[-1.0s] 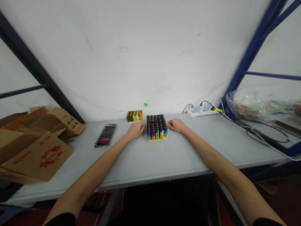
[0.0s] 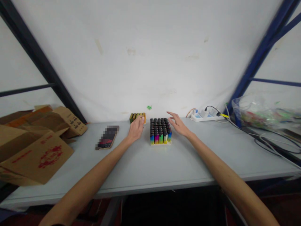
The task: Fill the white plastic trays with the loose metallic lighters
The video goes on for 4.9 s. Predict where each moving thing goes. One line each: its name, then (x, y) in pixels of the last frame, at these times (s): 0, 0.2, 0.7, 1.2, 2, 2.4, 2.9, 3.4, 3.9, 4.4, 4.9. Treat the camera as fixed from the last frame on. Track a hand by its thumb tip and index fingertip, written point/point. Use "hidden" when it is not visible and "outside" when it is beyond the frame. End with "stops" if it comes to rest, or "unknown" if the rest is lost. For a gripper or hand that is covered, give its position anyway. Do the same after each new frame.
white plastic lighter tray: (161, 138) (161, 138) (161, 138) (161, 137) (146, 126) stops
white plastic lighter tray: (159, 123) (159, 123) (160, 125) (174, 125) (176, 131) (173, 133) (173, 134) (173, 133) (173, 132) (175, 133) (176, 132)
left hand: (143, 118)/(145, 118) (155, 128)/(154, 119) (159, 141)/(159, 129) (160, 142)/(158, 129) (146, 130)/(141, 119) (146, 130)/(141, 117) (146, 132)/(141, 117) (142, 122)/(139, 110) (162, 133)/(161, 121) (183, 141)/(168, 121) (183, 141)/(170, 120)
right hand: (168, 120)/(166, 114) (160, 123)/(156, 117) (154, 123)/(150, 120) (167, 120)/(164, 118) (169, 126)/(167, 120) (165, 130)/(166, 120) (164, 130)/(169, 124) (164, 130)/(167, 122) (165, 121)/(171, 123) (169, 119)/(174, 123) (169, 118)/(175, 123)

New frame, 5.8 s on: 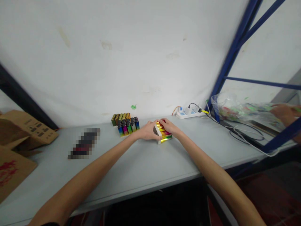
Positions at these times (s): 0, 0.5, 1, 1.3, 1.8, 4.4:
left hand: (162, 139)/(163, 122) (162, 139)/(154, 119) (163, 139)/(158, 123) stops
right hand: (159, 120)/(159, 121) (157, 120)/(156, 118) (156, 123)/(155, 123) (155, 125)/(153, 122) (157, 125)/(154, 124) (174, 122)/(172, 126)

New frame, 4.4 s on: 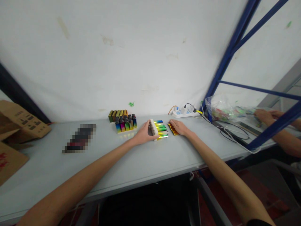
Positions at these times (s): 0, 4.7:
right hand: (171, 121)/(168, 125) (167, 122)/(161, 120)

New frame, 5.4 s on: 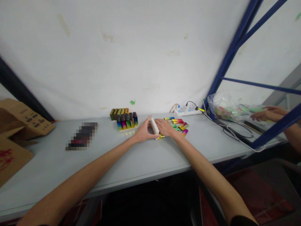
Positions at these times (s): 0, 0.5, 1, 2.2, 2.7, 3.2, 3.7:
white plastic lighter tray: (154, 127) (155, 128) (154, 128) (151, 128) (153, 128) (145, 130) (142, 146)
left hand: (159, 137)/(152, 115) (159, 137)/(154, 116) (159, 136)/(153, 117) (155, 136)/(153, 117) (157, 135)/(154, 117) (150, 138)/(148, 121) (135, 156)/(138, 141)
right hand: (156, 126)/(152, 123) (160, 125)/(156, 122) (166, 122)/(163, 119) unknown

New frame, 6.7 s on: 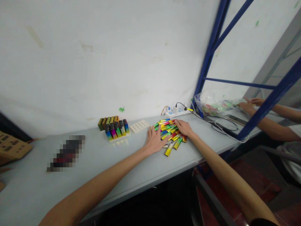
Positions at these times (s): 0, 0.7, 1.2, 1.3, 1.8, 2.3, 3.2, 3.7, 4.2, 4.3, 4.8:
white plastic lighter tray: (118, 132) (118, 132) (118, 132) (118, 132) (120, 132) (114, 133) (124, 140) (143, 126) (148, 128) stops
left hand: (169, 136)/(160, 126) (169, 131)/(164, 126) (167, 128)/(163, 124) (167, 127)/(163, 123) (126, 135)/(118, 123) (118, 143)/(106, 127) (122, 145)/(120, 130) (144, 119)/(142, 118) (150, 118)/(148, 120) stops
right hand: (175, 122)/(174, 121) (174, 145)/(175, 137) (176, 136)/(175, 134) (173, 128)/(172, 127) (156, 130)/(155, 125) (107, 137)/(109, 123) (110, 137)/(120, 127) (144, 113)/(147, 117) (153, 115)/(153, 118) (156, 116)/(154, 112) (155, 117)/(155, 121)

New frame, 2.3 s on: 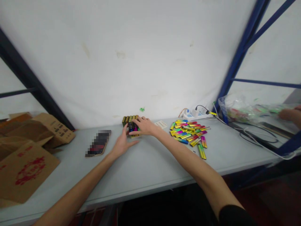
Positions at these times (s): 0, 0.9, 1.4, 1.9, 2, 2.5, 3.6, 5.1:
white plastic lighter tray: (135, 130) (143, 137) (161, 126) (165, 129) (167, 128) (167, 128) (164, 129) (146, 129)
left hand: (139, 140)/(128, 124) (143, 142)/(140, 128) (164, 120)/(161, 118) (169, 119)/(166, 120) (170, 119)/(167, 121) (171, 119)/(168, 122) (168, 119)/(165, 123) (149, 119)/(147, 121)
right hand: (130, 133)/(132, 120) (133, 133)/(140, 125) (164, 113)/(165, 117) (171, 116)/(171, 119) (174, 117)/(173, 113) (173, 118)/(172, 122) (174, 119)/(173, 124) (172, 116)/(171, 119)

